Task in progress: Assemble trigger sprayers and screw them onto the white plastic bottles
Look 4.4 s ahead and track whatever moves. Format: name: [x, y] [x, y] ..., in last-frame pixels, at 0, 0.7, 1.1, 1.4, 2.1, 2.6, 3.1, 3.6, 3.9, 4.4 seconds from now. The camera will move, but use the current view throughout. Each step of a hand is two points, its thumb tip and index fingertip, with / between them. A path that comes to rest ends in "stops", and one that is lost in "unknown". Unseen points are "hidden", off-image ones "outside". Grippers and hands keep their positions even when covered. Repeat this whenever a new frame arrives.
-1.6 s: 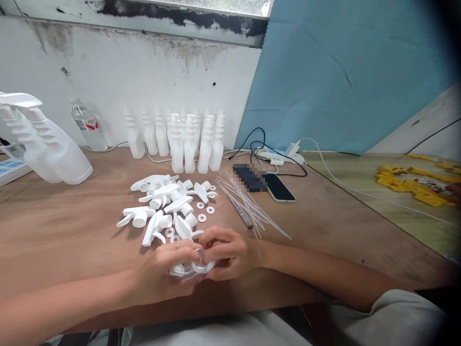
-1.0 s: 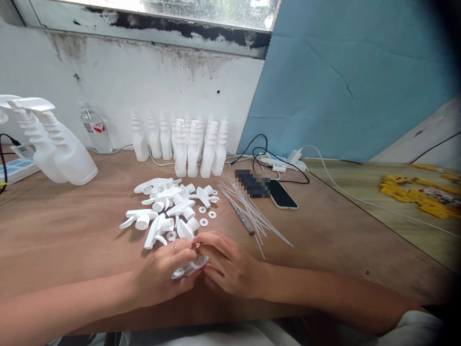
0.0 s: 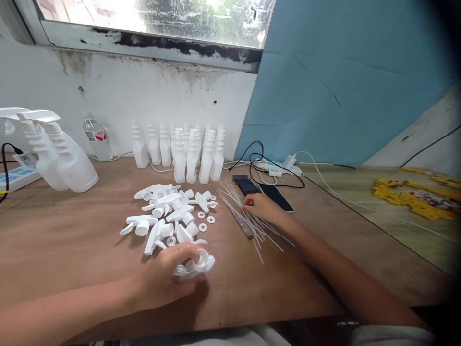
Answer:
white trigger sprayer head: [196, 265] [196, 265] [196, 264] [198, 264] [200, 264] [202, 263] [203, 266] [195, 246] [209, 209] [354, 98]
thin white dip tube: [249, 208] [229, 193] [225, 186] [221, 189] [216, 203] [235, 194] [232, 200] [208, 190] [208, 147] [253, 135]
left hand: [194, 279]/[198, 266] [198, 277]/[202, 243] [198, 279]/[203, 246] [199, 281]/[203, 246] [201, 274]/[205, 251] [202, 276]/[208, 251] [203, 280]/[208, 254] [204, 246]/[201, 224] [191, 170]/[211, 182] [186, 139]/[177, 132]
right hand: [243, 207]/[245, 209] [228, 206]/[232, 197] [220, 217]/[222, 206] [215, 218]/[214, 210] [208, 245]/[209, 246] [208, 245]/[213, 246] [211, 252]/[217, 252] [223, 231]/[239, 236] [217, 215]/[209, 202] [344, 121]/[345, 96]

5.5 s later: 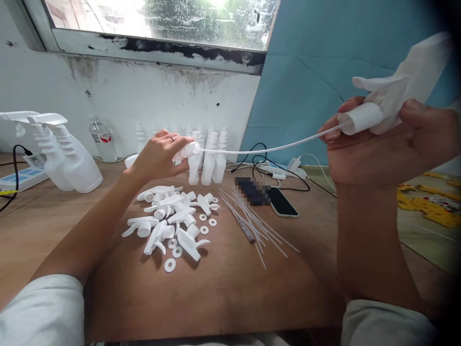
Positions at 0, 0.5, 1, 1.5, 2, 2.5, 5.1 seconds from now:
white trigger sprayer head: [396, 91] [459, 68] [330, 146] [241, 191] hidden hidden [283, 144]
thin white dip tube: [270, 150] [357, 192] [296, 201] hidden hidden hidden hidden
white plastic bottle: [162, 159] [215, 212] [235, 258] [224, 267] [222, 271] [219, 275] [240, 226]
left hand: [185, 160]/[193, 145] [230, 215]/[250, 210] [271, 249]/[287, 221] [244, 257]/[244, 229] [202, 205]/[219, 173] unknown
right hand: [399, 113]/[368, 110] outside/[412, 75] [347, 167]/[317, 128] [247, 227]/[234, 187] [234, 228]/[210, 210] [242, 231]/[213, 221] [250, 163]/[246, 177]

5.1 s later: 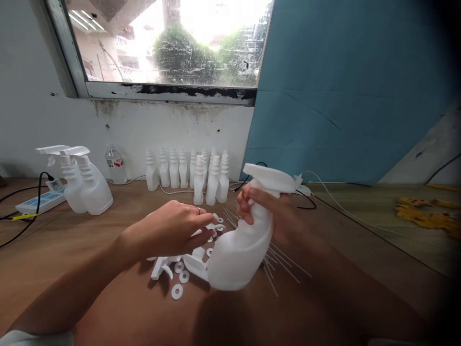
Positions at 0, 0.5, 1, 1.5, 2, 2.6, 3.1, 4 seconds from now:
white trigger sprayer head: [269, 180] [246, 151] [114, 151] [95, 154] stops
white plastic bottle: [242, 247] [219, 206] [124, 189] [112, 192] stops
left hand: [217, 233]/[217, 226] [209, 221]/[206, 200] [129, 191]/[116, 189] [115, 192]/[101, 189] [117, 192]/[100, 188] [171, 223]/[165, 220] [197, 270]/[204, 248] [202, 284]/[201, 260]
right hand: [248, 190]/[246, 201] [273, 186]/[264, 154] [307, 167]/[306, 142] [306, 164]/[300, 161] [298, 168]/[294, 171] [230, 222]/[232, 227] [216, 252]/[209, 252] [206, 259]/[205, 261]

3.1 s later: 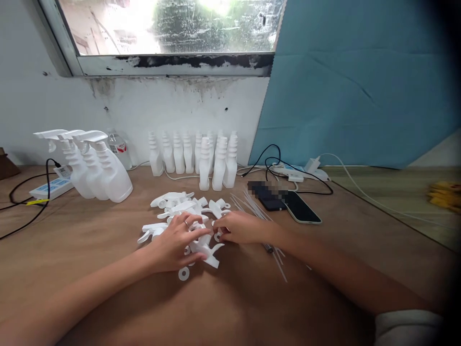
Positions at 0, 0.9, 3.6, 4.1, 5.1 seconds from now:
white trigger sprayer head: [204, 251] [209, 258] [209, 267] stops
left hand: [204, 255]/[211, 234] [209, 268]/[207, 246] [210, 272]/[202, 260] [210, 271]/[204, 259] [209, 272]/[201, 264]
right hand: [223, 237]/[216, 238] [213, 245]/[211, 247] [215, 251]/[214, 253] [216, 252]/[212, 255] [214, 255]/[212, 259]

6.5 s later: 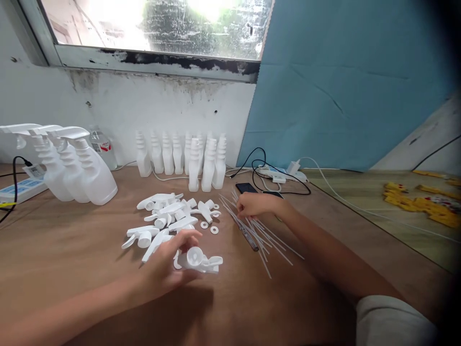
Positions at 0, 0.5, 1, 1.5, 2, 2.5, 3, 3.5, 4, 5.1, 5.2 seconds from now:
white trigger sprayer head: [200, 260] [215, 285] [209, 265] [212, 271] [212, 272] [212, 270] stops
thin white dip tube: hidden hidden [238, 213] [232, 200] [237, 198] [228, 206] [235, 208] [219, 211] [203, 203] [202, 198] [205, 196]
left hand: [201, 274]/[200, 246] [220, 302]/[220, 286] [216, 278]/[216, 266] [218, 287]/[218, 274] [219, 283]/[217, 273] [220, 283]/[217, 273] [222, 281]/[216, 271] [220, 282]/[216, 271] [219, 281]/[218, 273] [221, 280]/[220, 266] [218, 274]/[217, 252]
right hand: [241, 218]/[247, 221] [238, 225]/[245, 225] [227, 214]/[236, 218] [231, 202]/[234, 202] [237, 191]/[239, 189] [228, 198]/[229, 196] [235, 205]/[237, 207] [216, 239]/[213, 236] [213, 250]/[208, 255] [211, 250]/[212, 253] [215, 244]/[222, 244]

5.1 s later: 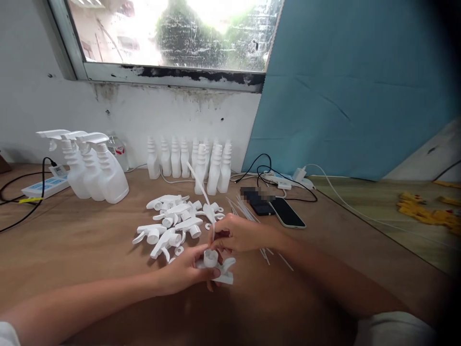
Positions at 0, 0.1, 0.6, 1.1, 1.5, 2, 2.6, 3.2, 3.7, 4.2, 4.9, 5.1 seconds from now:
white trigger sprayer head: [215, 266] [214, 265] [215, 226] [360, 141] [419, 110] [419, 116] [367, 117] [257, 194] [221, 190] [230, 196] stops
thin white dip tube: [207, 200] [210, 198] [266, 170] [281, 159] [297, 148] [292, 152] [276, 181] hidden hidden hidden hidden hidden
white plastic bottle: [200, 171] [200, 171] [200, 171] [200, 172] [191, 167] [196, 191] [223, 249] [221, 251] [215, 253] stops
left hand: [223, 276]/[223, 265] [220, 271]/[220, 252] [225, 215]/[230, 195] [208, 159]/[196, 151] [199, 161]/[200, 149] [214, 191]/[225, 176] [233, 244]/[228, 232] [230, 228]/[227, 177] [222, 204]/[224, 186] [206, 197]/[210, 207] [205, 201]/[201, 210] [206, 203]/[204, 212]
right hand: [214, 249]/[215, 251] [218, 243]/[225, 244] [232, 218]/[216, 214] [337, 153]/[309, 134] [443, 119]/[392, 106] [403, 125]/[366, 109] [307, 154]/[303, 143] [225, 206]/[213, 210] [209, 227]/[207, 210] [238, 215]/[214, 213] [232, 217]/[210, 217] [232, 216]/[212, 224]

